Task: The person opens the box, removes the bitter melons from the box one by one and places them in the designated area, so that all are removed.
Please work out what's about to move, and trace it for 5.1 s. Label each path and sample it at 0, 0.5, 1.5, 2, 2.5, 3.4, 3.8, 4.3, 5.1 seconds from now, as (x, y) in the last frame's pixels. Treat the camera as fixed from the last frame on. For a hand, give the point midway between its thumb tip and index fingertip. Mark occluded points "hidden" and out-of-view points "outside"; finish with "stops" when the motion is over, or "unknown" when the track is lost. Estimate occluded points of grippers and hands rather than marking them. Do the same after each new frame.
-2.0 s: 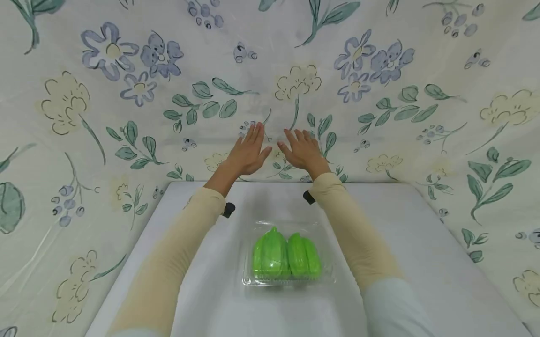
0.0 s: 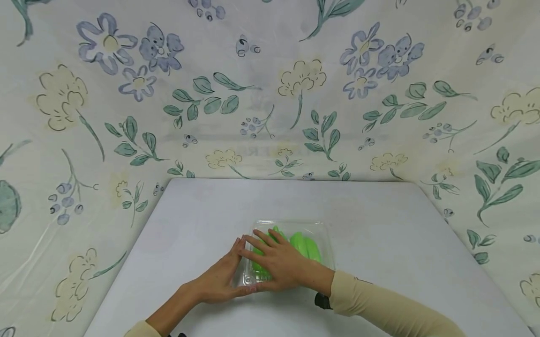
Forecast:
left hand: (244, 262) (245, 262) (244, 262) (244, 262) (240, 257) (322, 258) (338, 270) (337, 268) unknown
right hand: (239, 269) (239, 269) (239, 270) (239, 269) (246, 265) (326, 267) stops

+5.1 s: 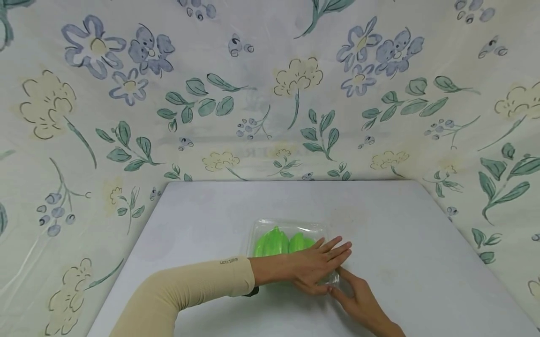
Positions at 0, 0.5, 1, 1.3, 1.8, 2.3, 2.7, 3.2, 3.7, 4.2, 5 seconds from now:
clear plastic clamshell box: (290, 253) (291, 251) (291, 251) (291, 250) (291, 250) (291, 250) (291, 250) (291, 248) (292, 247) (292, 245) (291, 242)
right hand: (326, 276) (329, 275) (331, 271) (328, 273) (327, 271) (328, 268) (328, 266) (327, 260) (331, 249) (332, 238) (333, 216)

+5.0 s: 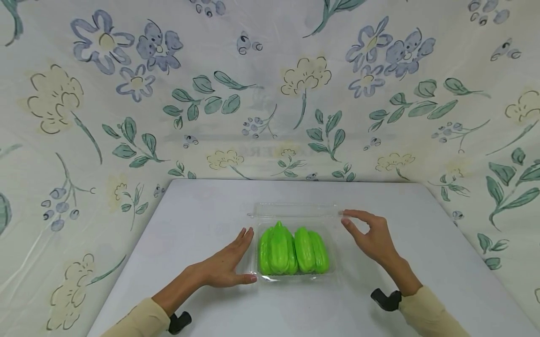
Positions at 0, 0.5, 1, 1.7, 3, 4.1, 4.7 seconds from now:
clear plastic clamshell box: (295, 242) (296, 238) (295, 234) (294, 229) (294, 228) (294, 232) (294, 235)
right hand: (338, 218) (335, 212) (332, 203) (327, 191) (320, 190) (318, 199) (320, 198)

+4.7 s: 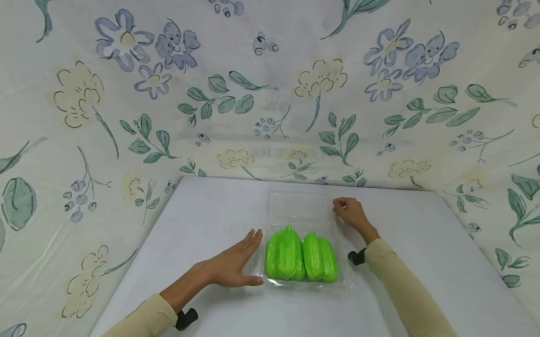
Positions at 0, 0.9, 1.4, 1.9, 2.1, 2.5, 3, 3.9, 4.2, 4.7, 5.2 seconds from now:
green bitter melon: (312, 256) (312, 256) (312, 256) (312, 256) (312, 256) (312, 256) (312, 256) (310, 256) (311, 254) (320, 247) (340, 240)
right hand: (329, 202) (333, 194) (324, 205) (317, 224) (316, 230) (309, 241) (305, 245) (301, 246) (301, 244) (310, 236) (333, 228)

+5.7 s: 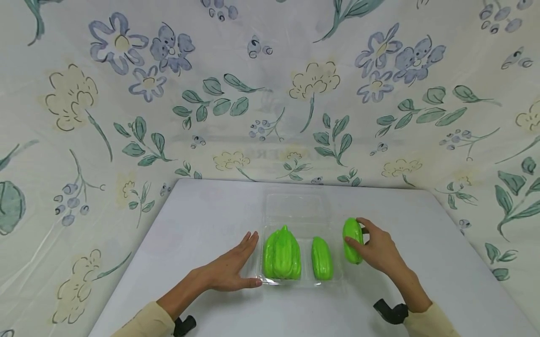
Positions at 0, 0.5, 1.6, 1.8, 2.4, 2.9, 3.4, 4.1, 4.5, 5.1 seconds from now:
green bitter melon: (354, 241) (360, 248) (357, 258) stops
green bitter melon: (284, 251) (284, 251) (284, 251) (284, 251) (284, 251) (284, 251) (284, 251) (285, 251) (290, 247) (306, 243)
right hand: (345, 231) (353, 238) (353, 246) (356, 242) (338, 229) (298, 231) (277, 233) (274, 241) (280, 237) (298, 232)

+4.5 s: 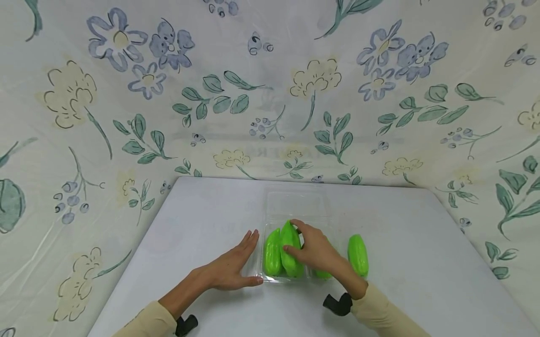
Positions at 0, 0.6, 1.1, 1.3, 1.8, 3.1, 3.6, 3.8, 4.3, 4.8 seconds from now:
green bitter melon: (290, 245) (307, 241) (322, 239) (330, 237) (346, 237) (379, 248) (378, 257) stops
right hand: (281, 236) (299, 230) (315, 227) (322, 226) (340, 227) (374, 236) (371, 244) (371, 244) (370, 240) (347, 235)

